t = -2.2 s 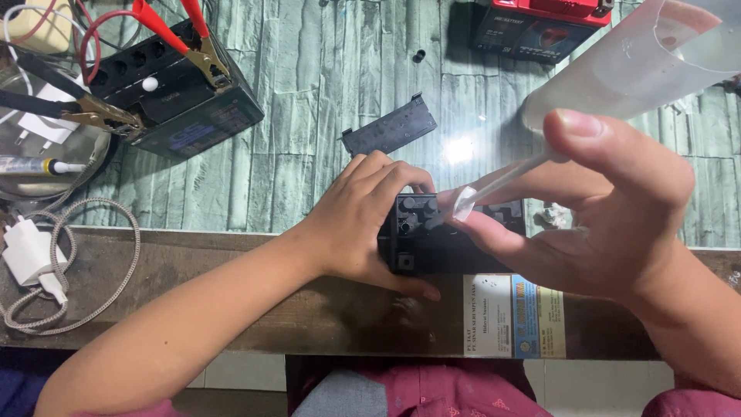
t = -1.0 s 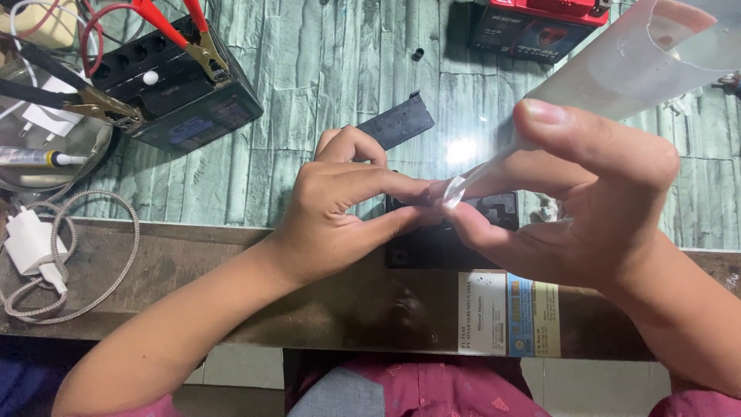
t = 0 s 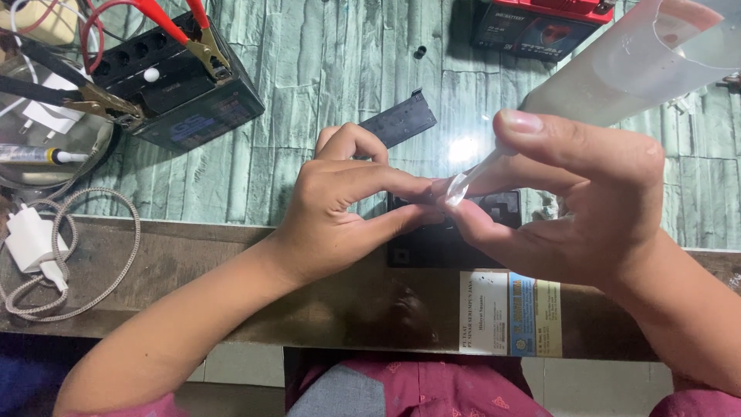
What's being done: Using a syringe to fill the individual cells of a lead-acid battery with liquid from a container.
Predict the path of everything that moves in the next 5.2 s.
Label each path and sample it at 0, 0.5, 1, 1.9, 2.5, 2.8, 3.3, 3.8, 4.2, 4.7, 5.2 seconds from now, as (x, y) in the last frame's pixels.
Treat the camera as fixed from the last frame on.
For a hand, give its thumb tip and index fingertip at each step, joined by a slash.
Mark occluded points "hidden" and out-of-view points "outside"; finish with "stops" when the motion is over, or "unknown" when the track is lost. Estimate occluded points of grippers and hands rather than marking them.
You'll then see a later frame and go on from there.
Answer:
right hand: (457, 197)/(510, 122) (460, 196)/(501, 128) (464, 193)/(502, 128) (461, 194)/(514, 124) (457, 193)/(515, 126) (456, 192)/(510, 131) (458, 186)/(512, 135) (459, 186)/(511, 139) (455, 187)/(488, 144) (449, 183)/(480, 158) (449, 179)/(475, 157)

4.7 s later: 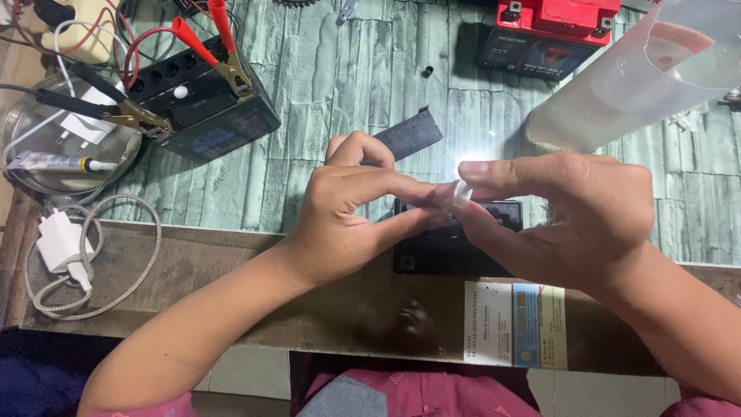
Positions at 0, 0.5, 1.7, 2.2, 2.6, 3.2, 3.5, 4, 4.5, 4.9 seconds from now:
clear plastic syringe: (460, 193) (457, 192) (465, 187) (673, 66) outside outside outside (725, 31) (708, 44) (709, 42)
left hand: (441, 219)/(441, 188) (441, 219)/(437, 191) (443, 225)/(441, 181) (411, 154)/(416, 140) (663, 92)/(668, 85) outside (738, 47)/(732, 49) (716, 46)/(705, 57) (696, 43)/(666, 60) (685, 59)/(673, 61)
right hand: (452, 192)/(481, 169) (452, 189)/(476, 168) (466, 179)/(491, 153) unknown

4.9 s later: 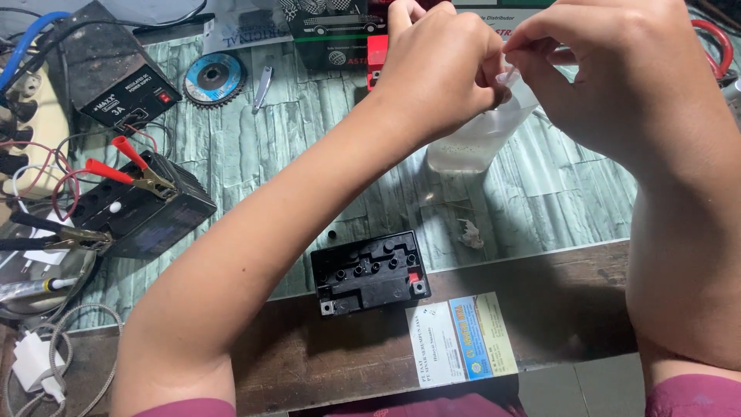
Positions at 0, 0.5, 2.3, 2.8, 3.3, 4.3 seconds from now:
clear plastic syringe: (506, 76) (511, 81) (541, 35) (546, 35) (531, 33) (524, 37)
left hand: (501, 90)/(489, 94) (510, 99)/(492, 96) (515, 64)/(528, 64) (513, 63)/(532, 61) (528, 52)/(531, 35) (520, 51)/(524, 41)
right hand: (527, 51)/(516, 53) (542, 26)/(528, 32) unknown

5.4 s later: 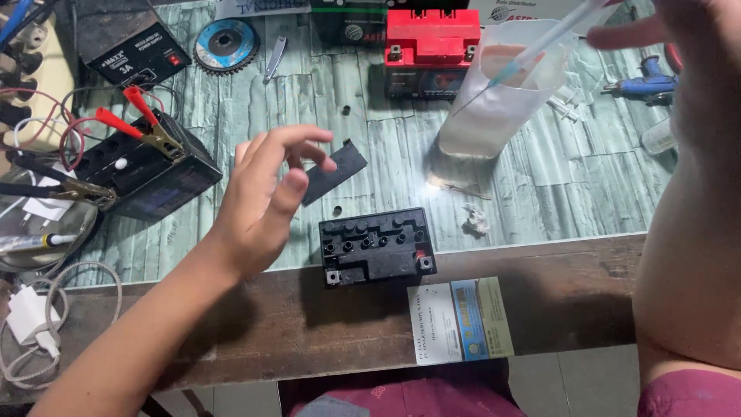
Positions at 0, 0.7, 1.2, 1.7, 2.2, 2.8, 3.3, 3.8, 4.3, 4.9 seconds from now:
clear plastic syringe: (556, 32) (382, 153) (346, 184) (326, 201) (326, 202) (332, 204) (331, 209) (332, 207) (347, 205) (346, 206)
left hand: (301, 173)/(334, 143) (355, 318)/(345, 211) (360, 299)/(347, 213) (358, 300)/(348, 213) (360, 300)/(348, 212) (359, 301)/(348, 213) (359, 300)/(347, 215) (350, 300)/(333, 209) (338, 243)/(339, 228) (339, 239)/(336, 231)
right hand: outside (385, 156)/(443, 27) (345, 200)/(373, 76) (338, 218)/(334, 121) (339, 218)/(332, 125) (348, 221)/(336, 115) (348, 230)/(323, 131) (344, 229)/(334, 131) (344, 224)/(342, 128) (343, 228)/(341, 138)

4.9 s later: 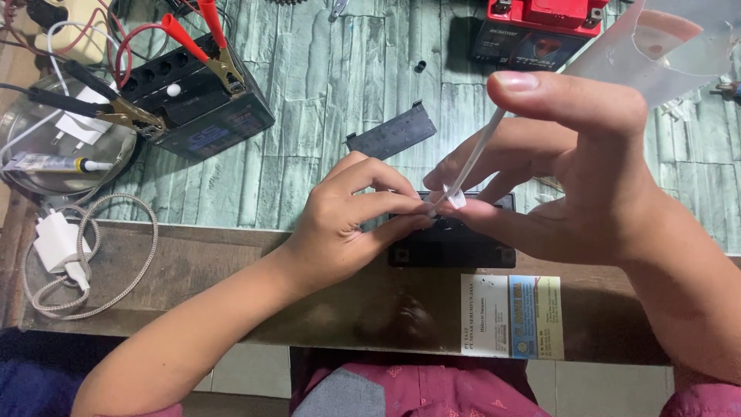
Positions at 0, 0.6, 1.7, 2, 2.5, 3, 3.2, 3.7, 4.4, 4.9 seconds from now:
right hand: (453, 210)/(519, 102) (450, 209)/(519, 105) (456, 204)/(509, 102) (456, 204)/(506, 105) (457, 204)/(497, 109) (456, 206)/(498, 119) (458, 206)/(495, 121) (454, 203)/(488, 125) (454, 206)/(466, 135) (451, 204)/(472, 130)

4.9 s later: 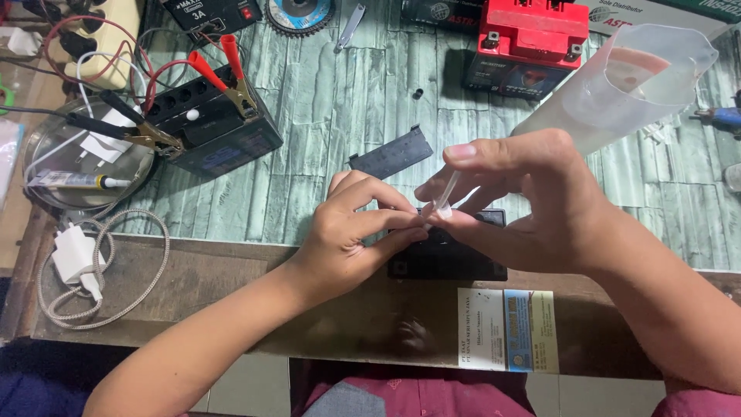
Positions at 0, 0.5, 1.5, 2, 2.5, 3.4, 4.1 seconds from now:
right hand: (443, 218)/(458, 153) (441, 216)/(458, 155) (441, 220)/(443, 164) (440, 220)/(440, 167) (439, 223)/(447, 172) (435, 221)/(449, 181) (431, 222)/(446, 188)

